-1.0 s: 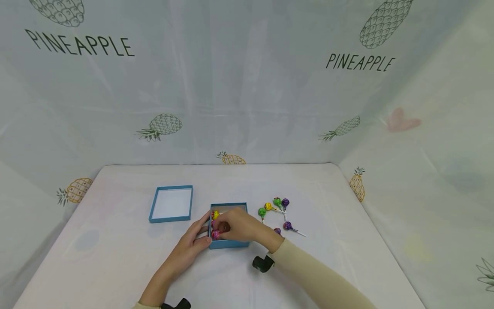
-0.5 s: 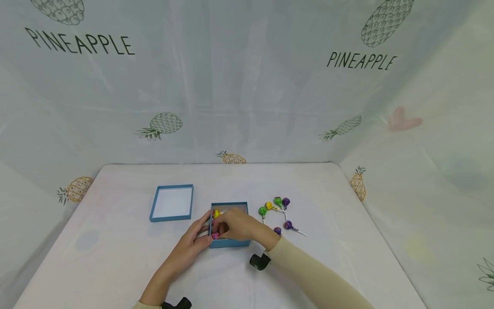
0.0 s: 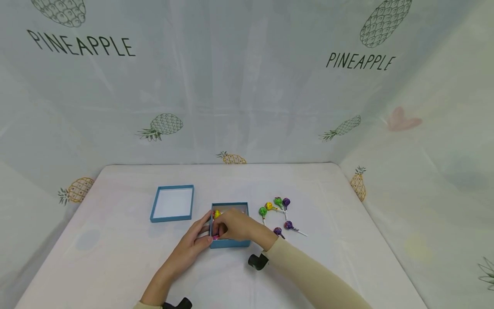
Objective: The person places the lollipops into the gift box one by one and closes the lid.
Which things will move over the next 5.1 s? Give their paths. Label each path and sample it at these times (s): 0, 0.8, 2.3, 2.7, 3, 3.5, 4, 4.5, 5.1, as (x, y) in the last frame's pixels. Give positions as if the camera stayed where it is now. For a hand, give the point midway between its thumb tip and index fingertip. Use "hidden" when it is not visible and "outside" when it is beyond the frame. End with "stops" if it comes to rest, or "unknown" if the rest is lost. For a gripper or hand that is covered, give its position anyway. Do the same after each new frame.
purple lollipop: (289, 226) (289, 226) (288, 225) (286, 219) (278, 211) (252, 203) (232, 202) (223, 207) (222, 213)
right hand: (215, 242) (264, 212) (290, 230) (288, 224) (279, 218) (251, 208) (231, 206) (220, 212) (219, 216)

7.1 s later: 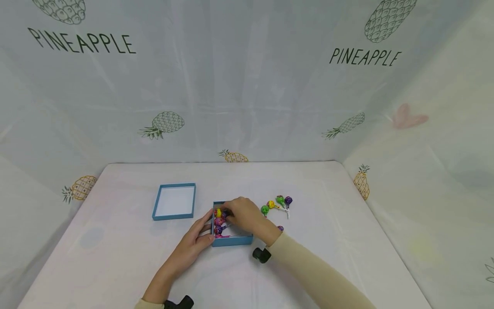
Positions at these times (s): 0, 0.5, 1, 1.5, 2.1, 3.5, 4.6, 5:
purple lollipop: (289, 200) (289, 200) (289, 200) (288, 201) (289, 199) (254, 198) (225, 214) (224, 221)
right hand: (222, 216) (226, 212) (268, 194) (291, 198) (289, 203) (254, 201) (223, 217) (222, 222)

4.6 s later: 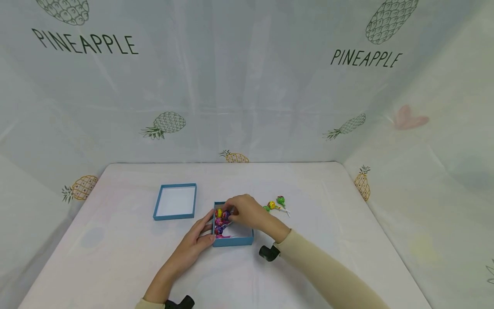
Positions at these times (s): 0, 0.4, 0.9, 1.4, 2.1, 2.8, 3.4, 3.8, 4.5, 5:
purple lollipop: (226, 215) (224, 221) (225, 224) stops
green lollipop: (281, 200) (281, 200) (281, 200) (281, 200) (281, 200) (281, 200) (281, 201) (281, 200) (281, 195) (271, 194)
right hand: (224, 217) (223, 222) (224, 226) (224, 227) (258, 200) (283, 197) (282, 202) (282, 203) (281, 197) (271, 197)

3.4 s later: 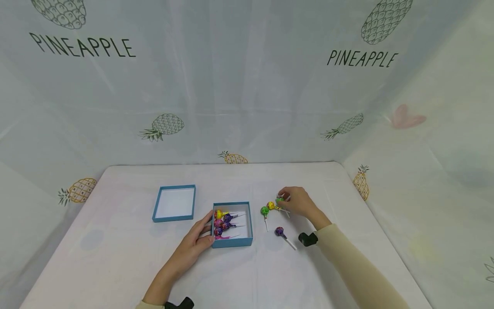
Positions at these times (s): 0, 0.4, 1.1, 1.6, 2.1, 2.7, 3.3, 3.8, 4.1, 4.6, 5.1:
green lollipop: (279, 201) (279, 200) (279, 195) (269, 194) (257, 200) (237, 212) (229, 223) (228, 228) (226, 230) stops
right hand: (281, 203) (281, 203) (280, 197) (270, 197) (257, 203) (236, 215) (225, 225) (225, 232) (224, 235) stops

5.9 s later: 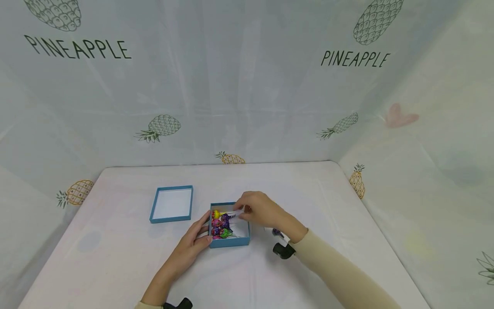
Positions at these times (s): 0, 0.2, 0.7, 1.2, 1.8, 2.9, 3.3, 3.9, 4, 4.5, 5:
yellow lollipop: (268, 205) (268, 205) (268, 205) (268, 205) (268, 204) (250, 199) (239, 202) (227, 207) (227, 208) (227, 213) (226, 215)
right hand: (237, 216) (251, 205) (269, 203) (269, 207) (270, 207) (249, 204) (237, 205) (225, 210) (225, 211) (224, 217) (224, 219)

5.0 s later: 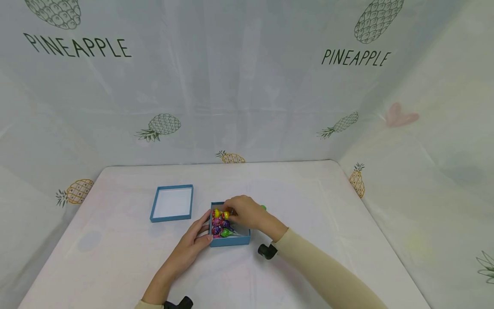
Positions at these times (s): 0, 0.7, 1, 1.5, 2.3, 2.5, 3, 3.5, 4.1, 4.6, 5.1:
green lollipop: (263, 208) (263, 208) (263, 208) (263, 208) (263, 208) (263, 208) (262, 209) (261, 206) (252, 202) (238, 200) (230, 209)
right hand: (224, 218) (225, 220) (224, 221) (226, 217) (261, 203) (263, 207) (262, 212) (261, 211) (250, 205) (236, 204) (228, 212)

